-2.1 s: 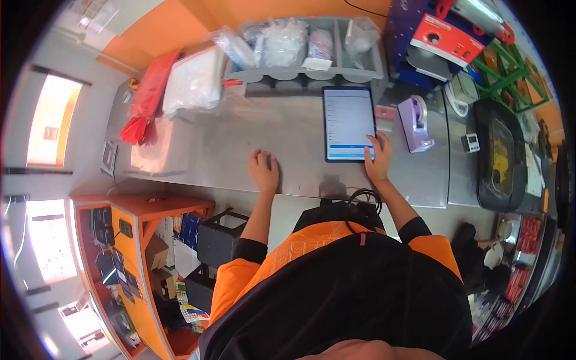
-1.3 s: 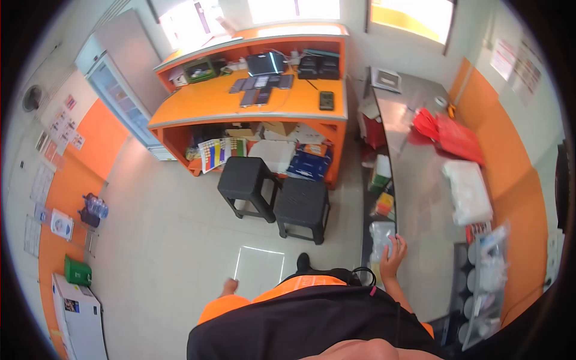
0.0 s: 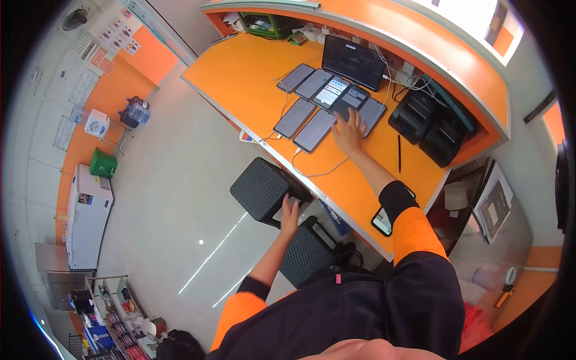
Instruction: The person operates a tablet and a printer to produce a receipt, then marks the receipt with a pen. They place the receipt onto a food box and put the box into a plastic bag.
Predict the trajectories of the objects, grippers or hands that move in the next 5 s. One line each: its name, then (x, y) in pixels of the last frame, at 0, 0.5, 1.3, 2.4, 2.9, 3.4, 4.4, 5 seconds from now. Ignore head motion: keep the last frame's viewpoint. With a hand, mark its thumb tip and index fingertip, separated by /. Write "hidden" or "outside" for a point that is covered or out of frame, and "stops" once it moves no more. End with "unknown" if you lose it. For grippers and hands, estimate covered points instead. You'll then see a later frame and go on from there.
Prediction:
printed paper receipt: hidden hidden hidden (422, 108) (422, 108) (419, 105) (421, 98) (411, 81)
left hand: (297, 204)/(288, 198) (305, 167)/(294, 174) stops
right hand: (334, 126)/(337, 113) (366, 85)/(367, 72) (368, 90)/(370, 75) (425, 141)/(428, 129) (420, 172)/(424, 163) (423, 112)/(426, 101) (431, 96)/(434, 93) (406, 92)/(409, 79)

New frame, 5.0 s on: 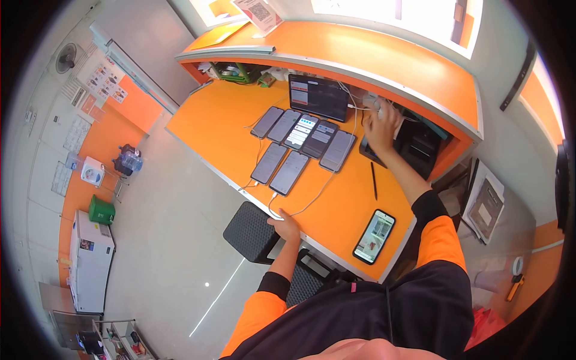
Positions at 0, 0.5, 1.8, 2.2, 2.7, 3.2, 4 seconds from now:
printed paper receipt: (374, 104) (390, 124) (379, 134) (401, 143) (403, 121) (401, 160) (286, 231)
left hand: (280, 209)/(275, 219) (280, 208)/(271, 216) (353, 182)/(346, 164) (376, 161)/(375, 140) (371, 163)/(375, 141) (398, 163)/(401, 137) (265, 255)/(268, 250)
right hand: (367, 120)/(367, 106) (306, 114)/(302, 102) (382, 143)/(381, 122) (413, 160)/(421, 140) (419, 130)/(432, 107) (422, 179)/(427, 173) (373, 180)/(374, 173)

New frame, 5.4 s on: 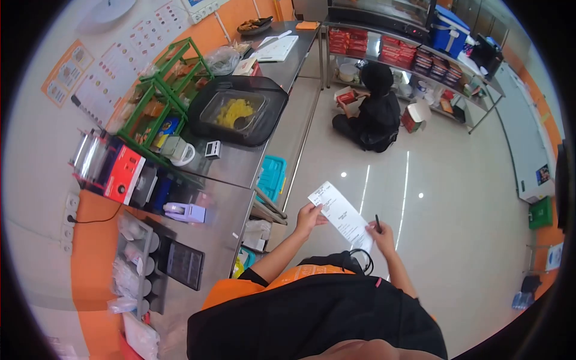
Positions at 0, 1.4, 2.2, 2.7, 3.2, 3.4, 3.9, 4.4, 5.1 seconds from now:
printed paper receipt: (342, 214) (276, 65) (274, 73) stops
black pen: (378, 224) (281, 61) (267, 75) (272, 67) (273, 65) (272, 65) (270, 61) (269, 67) (272, 61)
left hand: (321, 205)/(323, 206) (273, 70)/(267, 67) (227, 54)/(227, 53) (275, 71)/(270, 69) (279, 74)/(273, 73) stops
right hand: (367, 227)/(368, 227) (281, 58)/(273, 57) (268, 69)/(262, 70) (269, 63)/(263, 62) (265, 70)/(264, 68) (265, 70)/(264, 69) (264, 67)/(262, 66) (262, 71)/(262, 70) (265, 66)/(263, 64)

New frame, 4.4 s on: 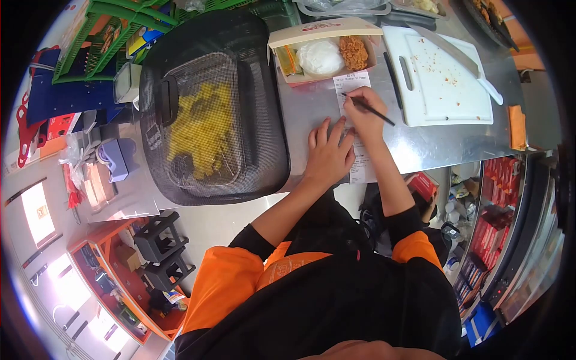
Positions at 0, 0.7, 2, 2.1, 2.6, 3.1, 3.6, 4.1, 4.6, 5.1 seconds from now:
printed paper receipt: (356, 130) (360, 127) (360, 127) (362, 125) (359, 130) (361, 129) (361, 155) (354, 224) (447, 177) (357, 134)
torn-off receipt half: hidden hidden hidden hidden hidden hidden hidden hidden (210, 172) (148, 152)
black pen: (369, 109) (388, 114) (382, 114) (394, 107) (371, 110) (406, 134) (397, 169) (407, 209) (480, 202) (387, 134)
left hand: (348, 149)/(352, 131) (349, 149)/(352, 131) (350, 149)/(352, 131) (349, 150)/(352, 131) (349, 149)/(352, 131) (348, 151)/(352, 134) (359, 152)/(355, 143) (371, 207)/(363, 201) (169, 159)/(182, 153) (130, 149)/(124, 145)
right hand: (349, 99)/(351, 95) (369, 98)/(371, 91) (363, 102)/(366, 101) (367, 98)/(371, 96) (353, 100)/(356, 97) (396, 114)/(394, 104) (382, 156)/(392, 132) (380, 216)/(387, 203) (472, 158)/(469, 149) (374, 126)/(372, 105)

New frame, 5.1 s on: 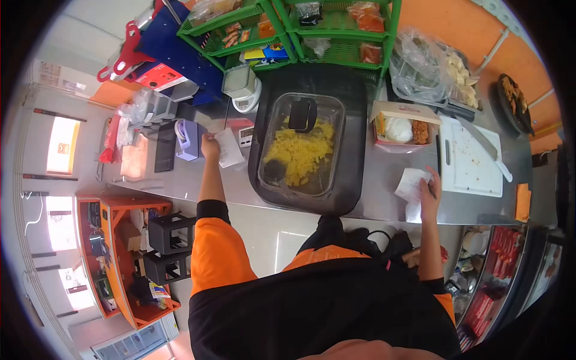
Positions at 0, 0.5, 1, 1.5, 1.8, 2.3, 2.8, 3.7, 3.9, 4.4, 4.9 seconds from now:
printed paper receipt: (412, 185) (426, 157) (420, 206) (434, 214) (428, 215) (430, 218) (447, 213) (441, 214) (433, 218) (429, 225) (431, 228)
black pen: (431, 188) (432, 136) (434, 191) (444, 199) (442, 200) (437, 206) (453, 196) hidden hidden hidden (432, 215)
cream and red cardboard food box: (404, 127) (403, 126) (418, 172) (417, 185) stops
left hand: (214, 137)/(210, 130) (362, 137)/(365, 112) (395, 166)/(396, 154) (397, 167)/(395, 154) (398, 174)/(396, 158) (392, 175)/(394, 158) (385, 174)/(389, 156) (388, 178)/(392, 159) (388, 179)/(392, 160) (390, 177)/(392, 163) (396, 199)/(403, 177)
right hand: (424, 182)/(426, 169) (428, 138)/(433, 132) (431, 189)/(435, 183) (446, 191)/(445, 190) (440, 195)/(439, 192) (439, 196)/(440, 193) (457, 192)/(455, 188) (451, 196)/(449, 179) (445, 200)/(446, 183) (433, 199)/(445, 183) (429, 207)/(439, 192)

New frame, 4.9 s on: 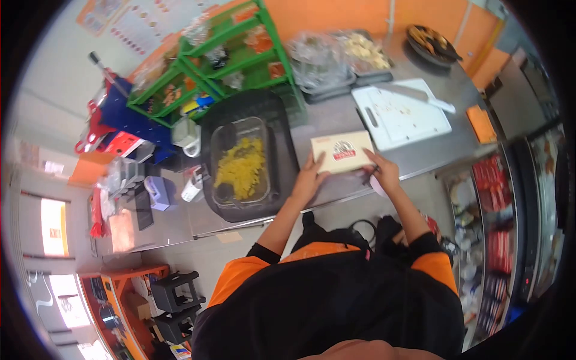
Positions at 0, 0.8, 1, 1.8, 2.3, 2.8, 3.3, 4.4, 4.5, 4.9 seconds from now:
printed paper receipt: (377, 185) (378, 190) (376, 189) (371, 209) (212, 268) (170, 227) (149, 195) stops
black pen: (372, 173) (372, 185) (371, 185) (278, 235) (216, 262) (168, 213) (150, 187) (175, 211) (169, 231) (164, 246)
cream and red cardboard food box: (343, 153) (343, 154) (343, 154) (350, 160) (176, 248) (152, 252) (149, 231) stops
small strip of clear tape: hidden hidden hidden hidden hidden hidden hidden (171, 206) (165, 223) (159, 241)
left hand: (328, 173)/(324, 152) (315, 177)/(322, 155) (322, 174)/(324, 155) (330, 169)/(318, 156) (169, 266)/(157, 246) (150, 265)/(146, 262) (151, 242)/(139, 235) (154, 243)/(152, 239) stops
right hand: (366, 168)/(366, 150) (367, 170)/(364, 154) (366, 171)/(363, 154) (377, 185)/(378, 167) (205, 251)/(192, 239) (161, 211)/(164, 209) (145, 177)/(146, 173) (173, 211)/(173, 209) (165, 225)/(166, 224) (159, 241)/(160, 241)

